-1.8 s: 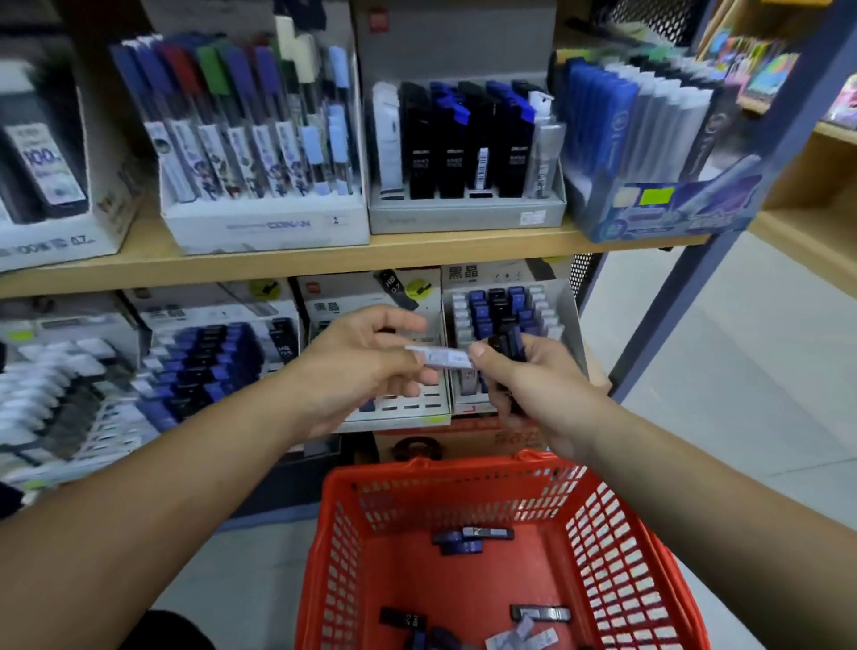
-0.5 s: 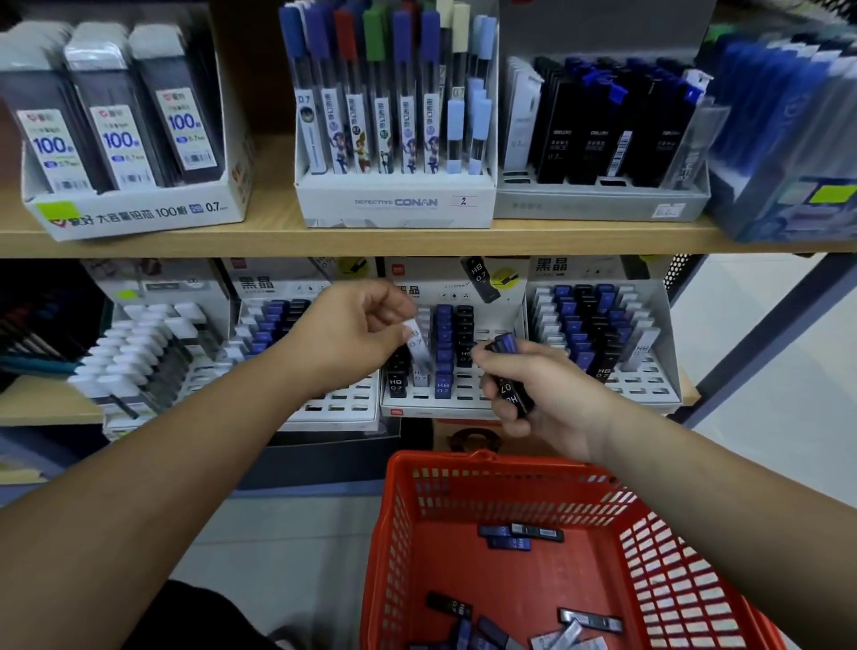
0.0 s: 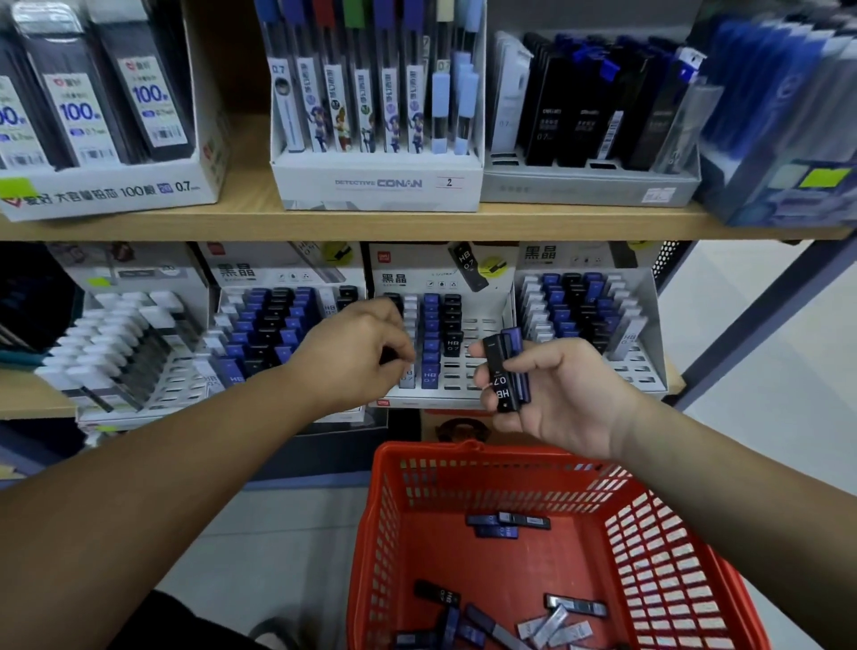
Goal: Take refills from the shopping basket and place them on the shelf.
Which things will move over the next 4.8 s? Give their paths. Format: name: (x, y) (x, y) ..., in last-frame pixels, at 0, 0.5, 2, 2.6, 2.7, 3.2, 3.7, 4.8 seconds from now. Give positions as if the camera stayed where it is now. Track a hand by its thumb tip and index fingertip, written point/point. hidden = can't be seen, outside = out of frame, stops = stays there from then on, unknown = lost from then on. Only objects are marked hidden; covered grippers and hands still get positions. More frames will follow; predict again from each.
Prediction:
short black lead refill case: (501, 374) (471, 351) (479, 359) (454, 361) stops
short blue lead refill case: (517, 365) (521, 355) (510, 360) (534, 357) (523, 357) (525, 336) (515, 334) (450, 309)
left hand: (406, 361)/(413, 356) (456, 340)/(468, 311) (474, 337)/(476, 319) (453, 345)/(457, 334) (452, 341)/(454, 334) (453, 347)/(462, 341) (449, 341)/(473, 319) (447, 290)/(452, 301)
right hand: (500, 371)/(466, 356) (495, 360)/(469, 350) (490, 362)/(482, 368) (530, 332)/(519, 331) (533, 342)/(527, 336) (561, 330)/(562, 324) (552, 331)/(552, 322) (526, 328)/(523, 347)

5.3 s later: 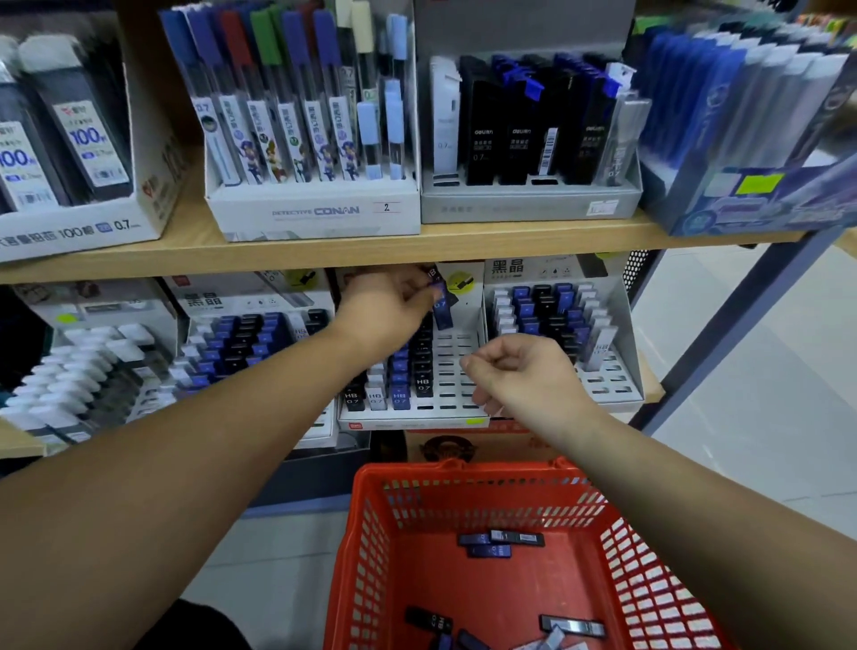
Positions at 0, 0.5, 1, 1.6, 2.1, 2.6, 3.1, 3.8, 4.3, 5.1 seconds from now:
short blue lead refill case: (439, 299) (445, 318) (447, 316) (444, 324) stops
long black lead refill case: hidden hidden hidden hidden hidden (564, 604) (559, 608) (568, 588) (576, 578) (564, 556)
left hand: (433, 288)/(430, 284) (443, 310)/(448, 312) (449, 322)/(448, 312) (475, 644)/(472, 639) outside/(491, 613) outside/(468, 589) (506, 635)/(477, 587) (481, 624)/(462, 588) (467, 610)/(454, 585) (472, 586)/(465, 589)
right hand: (466, 358)/(473, 371) (481, 363)/(483, 373) (504, 385)/(511, 398) outside outside/(557, 600) outside/(567, 586) (549, 638)/(563, 589) (563, 618)/(569, 587) (559, 594)/(568, 579) (540, 569)/(557, 584)

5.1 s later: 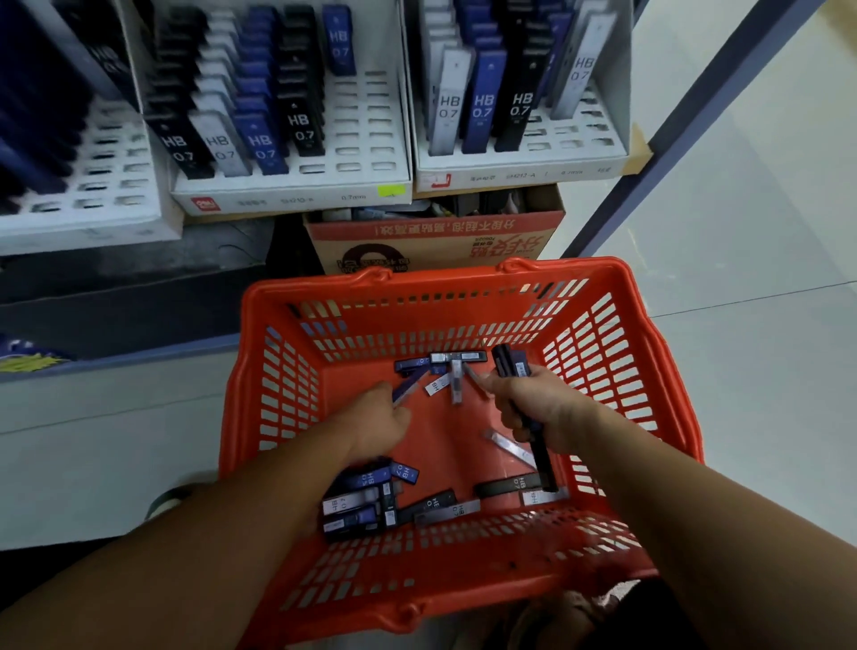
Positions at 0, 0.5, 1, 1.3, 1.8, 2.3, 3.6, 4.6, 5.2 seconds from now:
long translucent grey refill case: hidden (243, 500) (157, 454) (246, 347) (341, 184) (406, 125) (607, 55) hidden hidden
long translucent grey refill case: hidden (412, 294) (394, 90) outside outside outside outside (552, 27) (617, 16)
long translucent grey refill case: hidden hidden hidden hidden outside outside (499, 20) outside (480, 35)
long blue lead refill case: hidden hidden hidden hidden (194, 7) outside (426, 170) (405, 126) (405, 165)
long blue lead refill case: hidden hidden hidden hidden hidden hidden hidden outside (452, 16)
long black lead refill case: (542, 460) (641, 430) (599, 298) (572, 256) (528, 397) (541, 384) hidden (681, 195) (769, 161)
long black lead refill case: (505, 365) (523, 222) outside outside (400, 111) hidden outside outside outside
long blue lead refill case: (522, 366) (560, 225) outside outside (453, 110) (522, 82) outside outside outside
left hand: (405, 404)/(398, 407) (470, 338)/(417, 351) (510, 220)/(423, 291) (430, 110)/(364, 131) outside outside/(355, 16) (552, 96)/(510, 134) (515, 35)/(501, 87) (515, 26)/(490, 134)
right hand: (478, 379)/(496, 392) (464, 235)/(514, 286) outside outside (324, 177)/(352, 265) (404, 36)/(347, 163) (651, 6)/outside outside/(579, 31) outside

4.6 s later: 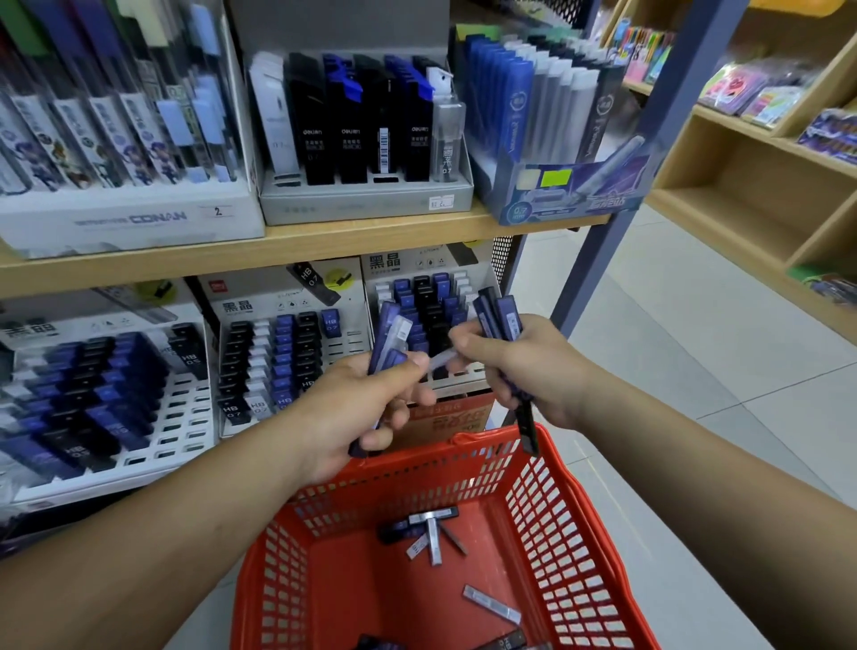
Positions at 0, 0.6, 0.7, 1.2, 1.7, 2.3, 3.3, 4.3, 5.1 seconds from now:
long translucent grey refill case: (443, 357) (476, 339) (488, 340) (490, 350) (490, 359) stops
long translucent grey refill case: (396, 339) (411, 350) (423, 361) (434, 360) (440, 354) (455, 376) (521, 312) hidden hidden
long blue lead refill case: (375, 402) (377, 419) (391, 415) (392, 415) (400, 412) (396, 414) (457, 382) (431, 395) (411, 388)
long blue lead refill case: (383, 335) (395, 344) (407, 355) (424, 348) (423, 346) (412, 348) (474, 368) (464, 335) (463, 339)
long black lead refill case: (526, 426) (571, 398) hidden hidden hidden (567, 421) hidden hidden (558, 393)
long black lead refill case: (490, 315) (542, 295) (535, 299) (512, 317) (516, 303) (516, 322) hidden hidden (524, 288)
long blue lead refill case: (509, 319) (556, 301) (549, 308) (529, 327) (531, 312) (533, 325) hidden hidden (542, 291)
left hand: (426, 361)/(426, 371) (427, 353)/(424, 390) (411, 350)/(424, 387) (417, 352)/(433, 384) (424, 377)/(437, 375) (416, 367)/(433, 375) (458, 386)/(464, 386) (448, 352)/(473, 372) (433, 346)/(457, 363)
right hand: (460, 337)/(460, 346) (507, 314)/(512, 310) (509, 316)/(514, 309) (503, 337)/(497, 321) (487, 310)/(496, 316) (488, 340)/(487, 344) (546, 294)/(547, 284) (508, 294)/(501, 283) (489, 311)/(489, 331)

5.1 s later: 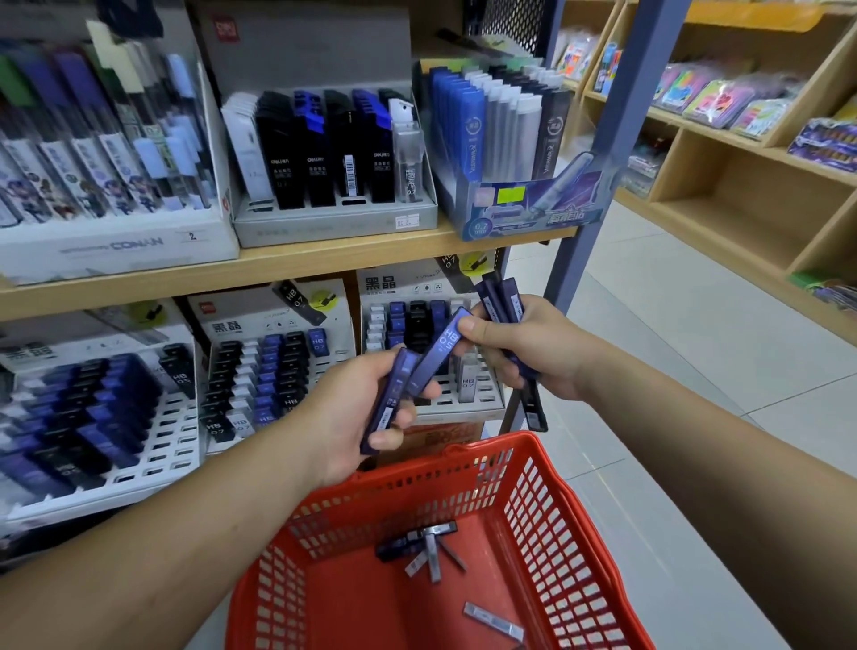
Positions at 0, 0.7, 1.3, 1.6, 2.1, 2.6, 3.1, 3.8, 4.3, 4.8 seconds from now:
long blue lead refill case: (388, 401) (331, 403) (308, 411) (390, 351) (439, 355) (443, 362) hidden hidden hidden hidden
long blue lead refill case: (438, 351) (397, 360) (358, 412) (448, 409) (497, 393) (506, 374) (455, 389) (422, 393) (374, 360) (388, 356)
long black lead refill case: (532, 402) (485, 402) (440, 474) (528, 472) (553, 462) (545, 449) (512, 438) (469, 402) (452, 382) (473, 398)
long black lead refill case: (495, 300) (442, 287) (392, 331) (492, 339) (562, 342) (576, 329) (550, 318) (574, 321) (515, 350) (442, 349)
long blue lead refill case: hidden hidden hidden hidden hidden hidden hidden (555, 349) (505, 352) (463, 413)
long blue lead refill case: (513, 303) (459, 290) (413, 333) (510, 343) (574, 344) (590, 335) (568, 323) (584, 337) (530, 355) (507, 417)
left hand: (408, 359)/(434, 375) (333, 359)/(371, 386) (318, 376)/(318, 371) (382, 333)/(376, 313) (436, 339)/(434, 335) (442, 349)/(447, 346) (458, 403)/(459, 383) (450, 402)/(443, 429) (430, 360)/(425, 375) (442, 351)/(437, 376)
right hand: (461, 323)/(464, 343) (411, 323)/(415, 317) (353, 371)/(363, 375) (456, 359)/(454, 371) (516, 350)/(514, 359) (531, 332)/(523, 339) (514, 303)/(490, 326) (546, 294)/(521, 323) (479, 371)/(484, 383) (459, 417)/(427, 418)

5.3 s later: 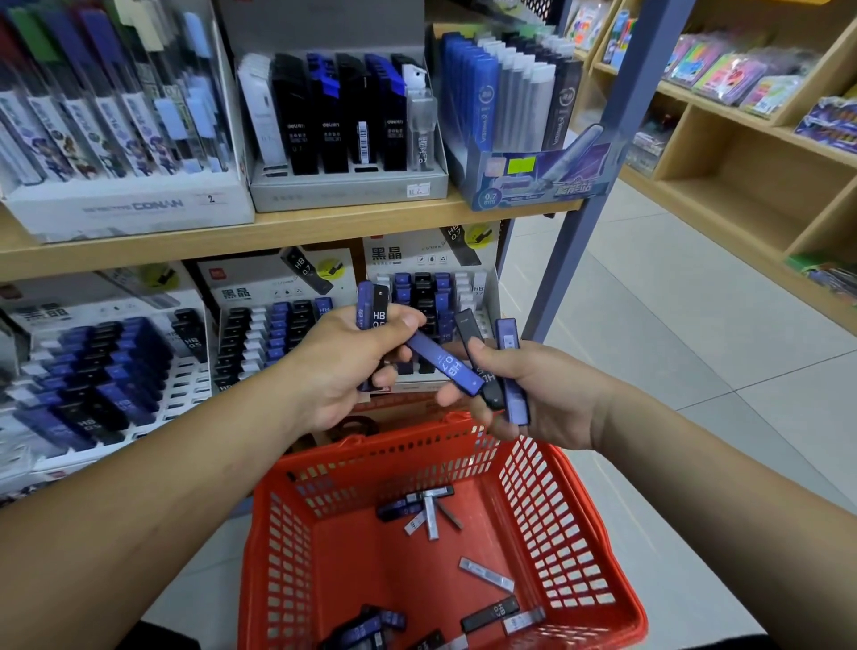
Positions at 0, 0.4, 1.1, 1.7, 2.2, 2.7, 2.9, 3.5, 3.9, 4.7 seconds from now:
long blue lead refill case: (364, 311) (361, 328) (382, 347) (370, 339) (369, 306) (383, 338) (397, 342) (361, 329) (374, 348) (368, 342)
long black lead refill case: (479, 358) (505, 331) (473, 301) (450, 315) (441, 357) (441, 367) (424, 375) (388, 332) (386, 357) (388, 358)
long black lead refill case: (379, 315) (374, 333) (383, 385) (369, 382) (382, 316) (397, 346) (412, 348) (375, 333) (381, 359) (370, 371)
long blue lead refill case: (443, 362) (448, 342) (452, 334) (446, 344) hidden hidden hidden hidden hidden hidden
long blue lead refill case: (512, 371) (531, 344) (490, 309) (470, 316) (475, 350) (495, 320) (479, 335) (447, 349) (469, 325) (450, 345)
left hand: (409, 322)/(420, 327) (415, 355)/(413, 351) (419, 349)/(415, 375) (409, 342)/(404, 365) (419, 312)/(416, 334) (442, 363)/(428, 375) (448, 374)/(445, 372) (409, 348)/(404, 354) (413, 362)/(407, 370) (413, 344)/(413, 352)
right hand: (466, 346)/(436, 358) (482, 342)/(479, 355) (460, 323)/(462, 314) (445, 329)/(457, 321) (428, 335)/(418, 361) (458, 297)/(444, 337) (467, 271)/(427, 330) (473, 303)/(450, 334) (484, 318)/(484, 307) (464, 341)/(458, 337)

